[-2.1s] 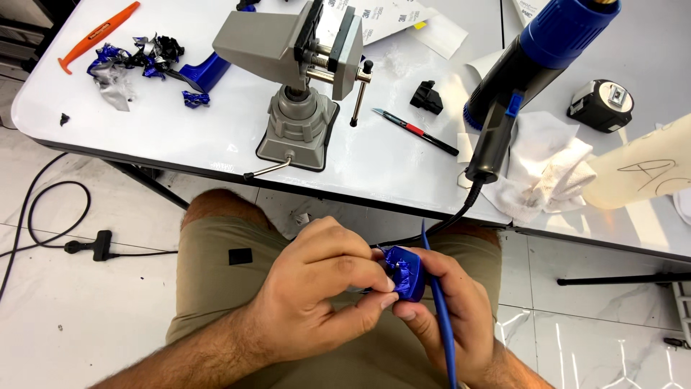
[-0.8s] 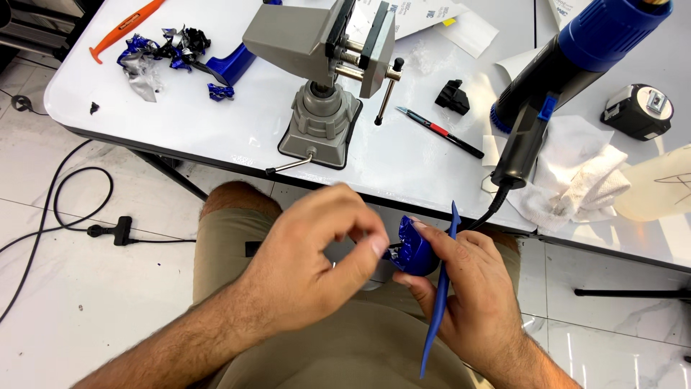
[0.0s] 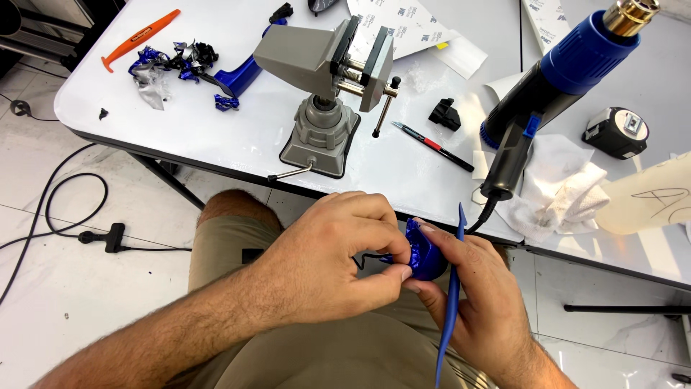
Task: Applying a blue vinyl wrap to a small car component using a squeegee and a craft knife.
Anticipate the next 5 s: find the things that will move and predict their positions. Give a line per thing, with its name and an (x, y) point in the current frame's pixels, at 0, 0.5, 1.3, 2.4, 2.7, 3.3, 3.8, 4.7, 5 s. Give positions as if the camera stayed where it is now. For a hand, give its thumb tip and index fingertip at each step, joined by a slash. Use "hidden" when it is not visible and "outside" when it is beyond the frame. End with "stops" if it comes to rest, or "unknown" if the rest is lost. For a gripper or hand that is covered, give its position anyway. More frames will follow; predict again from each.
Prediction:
small car part wrapped in blue vinyl: (423, 251) outside outside (448, 238) (447, 236) (444, 240) (431, 248) (368, 297) (356, 308)
long blue squeegee tool: (452, 297) outside outside (485, 294) (481, 291) (477, 294) (469, 298) (475, 293) (486, 331)
left hand: (403, 268)/(402, 267) (677, 71)/(681, 65) outside (433, 251)/(422, 242) (433, 247)/(421, 239) (428, 248)/(420, 247) (406, 262)/(403, 252) (378, 325)/(378, 272) (363, 333)/(379, 283)
right hand: (411, 287)/(427, 231) (680, 91)/outside outside (433, 279)/(461, 225) (432, 276)/(459, 225) (432, 278)/(452, 228) (423, 283)/(440, 235) (446, 281)/(405, 266) (431, 331)/(429, 313)

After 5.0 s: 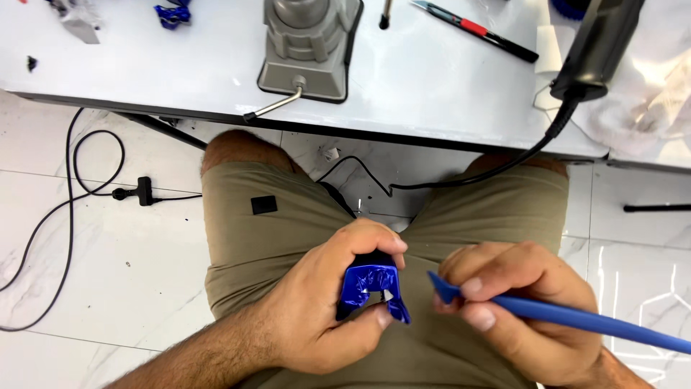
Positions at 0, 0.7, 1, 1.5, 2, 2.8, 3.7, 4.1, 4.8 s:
small car part wrapped in blue vinyl: (370, 283) (376, 295) (376, 297) (379, 301) (382, 298) (380, 294) (377, 295) (385, 306) (386, 310)
long blue squeegee tool: (561, 314) (513, 342) (511, 343) (514, 346) (531, 339) (513, 340) (530, 341) (534, 314) (526, 296)
left hand: (382, 314)/(399, 248) (387, 313)/(398, 260) (389, 315)/(400, 262) (391, 317)/(403, 267) (395, 317)/(406, 258) (390, 308)/(400, 258) (390, 311)/(395, 258) (395, 322)/(405, 266) (392, 324)/(407, 280)
right hand: (475, 309)/(472, 288) (437, 326)/(443, 319) (437, 327)/(442, 320) (435, 327)/(443, 318) (444, 326)/(451, 307) (423, 313)/(440, 304) (427, 310)/(441, 306) (430, 314)/(439, 295) (426, 312)/(428, 299)

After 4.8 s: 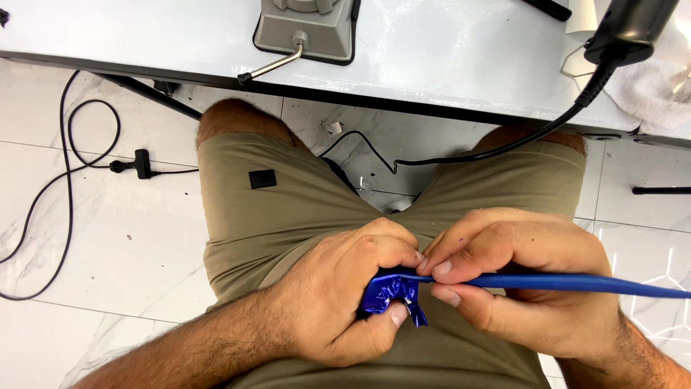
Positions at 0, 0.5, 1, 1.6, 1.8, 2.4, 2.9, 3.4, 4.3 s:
small car part wrapped in blue vinyl: (391, 293) (393, 300) (393, 297) (394, 297) (395, 298) (397, 298) (398, 294) (399, 300) (405, 307)
long blue squeegee tool: (551, 282) (559, 281) (551, 286) (548, 283) (549, 282) (547, 286) (573, 266) (551, 315) (532, 277)
left hand: (397, 308)/(415, 261) (399, 316)/(416, 267) (395, 320)/(412, 270) (395, 320)/(413, 273) (393, 320)/(411, 277) (396, 319)/(405, 279) (399, 316)/(418, 270) (399, 320)/(423, 275) (405, 328)/(407, 289)
right hand: (436, 296)/(439, 282) (454, 301)/(460, 281) (447, 301)/(458, 283) (442, 300)/(455, 284) (439, 299)/(453, 287) (435, 292)/(454, 294) (478, 285)/(486, 265) (450, 296)/(435, 274) (414, 297)/(426, 254)

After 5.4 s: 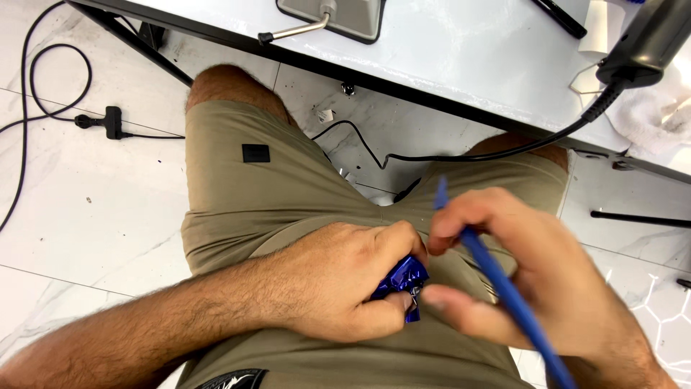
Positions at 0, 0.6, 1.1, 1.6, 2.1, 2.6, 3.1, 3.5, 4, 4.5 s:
small car part wrapped in blue vinyl: (404, 280) (399, 247) (386, 225) (382, 206) (368, 177) (352, 159) (349, 174) (358, 183) (344, 187) (366, 197)
long blue squeegee tool: (502, 286) (516, 285) (483, 282) (462, 264) (466, 228) (446, 64) (468, 44) stops
black and red craft knife: (558, 16) (558, 16) (558, 16) (558, 16) (558, 16) (558, 16) (558, 16) (558, 16) outside (522, 152)
left hand: (405, 303)/(413, 263) (404, 268)/(422, 221) (393, 248)/(414, 205) (383, 255)/(405, 194) (344, 189)/(388, 163) (341, 189)/(377, 141) (376, 217)/(369, 155) (361, 226)/(382, 158) (349, 216)/(373, 157) (370, 232)/(387, 172)
right hand: (430, 297)/(441, 238) (444, 245)/(442, 231) (415, 274)/(429, 229) (402, 227)/(438, 208) (422, 194)/(463, 147) (477, 49)/(468, 23) (489, 57)/(509, 69) (544, 6)/(530, 3) outside (526, 172)/(493, 176)

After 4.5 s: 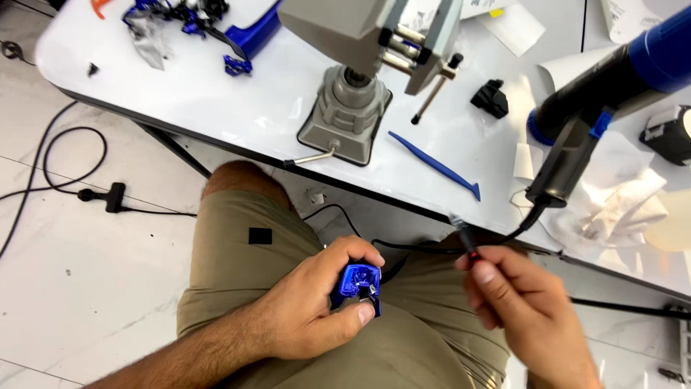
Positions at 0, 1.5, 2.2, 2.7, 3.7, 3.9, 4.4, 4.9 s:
small car part wrapped in blue vinyl: (361, 283) (357, 298) (350, 293) (359, 304) (371, 298) (378, 291) (387, 289) (391, 292)
black and red craft knife: (473, 253) (475, 325) (435, 304) (483, 332) (429, 306) (442, 311) (453, 326) (453, 330)
left hand: (364, 312)/(376, 263) (359, 319)/(370, 283) (354, 318)/(368, 281) (363, 326)/(379, 284) (371, 303)/(377, 258) (390, 306)/(372, 251) (385, 315)/(374, 256) (384, 307)/(388, 285)
right hand: (481, 266)/(457, 267) (487, 333)/(474, 330) (447, 325)/(432, 299) (497, 345)/(479, 315) (382, 333)/(408, 290) (391, 328)/(420, 293) (405, 315)/(433, 307) (408, 312)/(434, 310)

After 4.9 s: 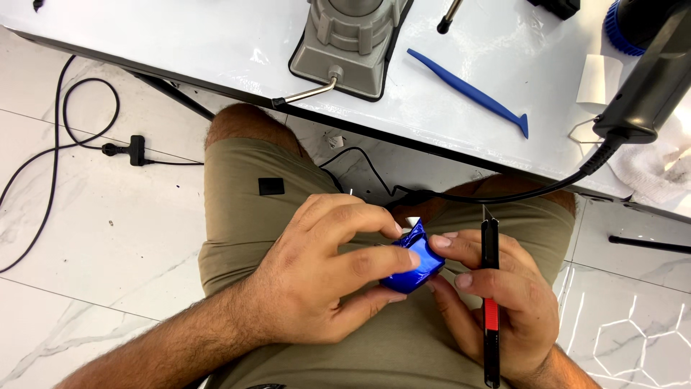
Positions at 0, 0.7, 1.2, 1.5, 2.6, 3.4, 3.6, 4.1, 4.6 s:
small car part wrapped in blue vinyl: (413, 261) (413, 257) (412, 259) (397, 265) (396, 322) (396, 333) stops
black and red craft knife: (491, 309) (484, 312) (484, 280) (526, 296) (534, 371) (516, 377) (513, 374) stops
left hand: (405, 282)/(409, 258) (394, 271)/(392, 258) (426, 284)/(436, 229) (402, 284)/(410, 236) (401, 330)/(426, 310) (404, 341)/(421, 329) stops
right hand: (434, 280)/(466, 283) (427, 287)/(463, 287) (434, 277)/(448, 250) (516, 304)/(502, 248) (479, 370)/(478, 334) (446, 348)/(445, 340) (443, 342)/(443, 340) (435, 339)/(439, 340) (439, 332)/(438, 340)

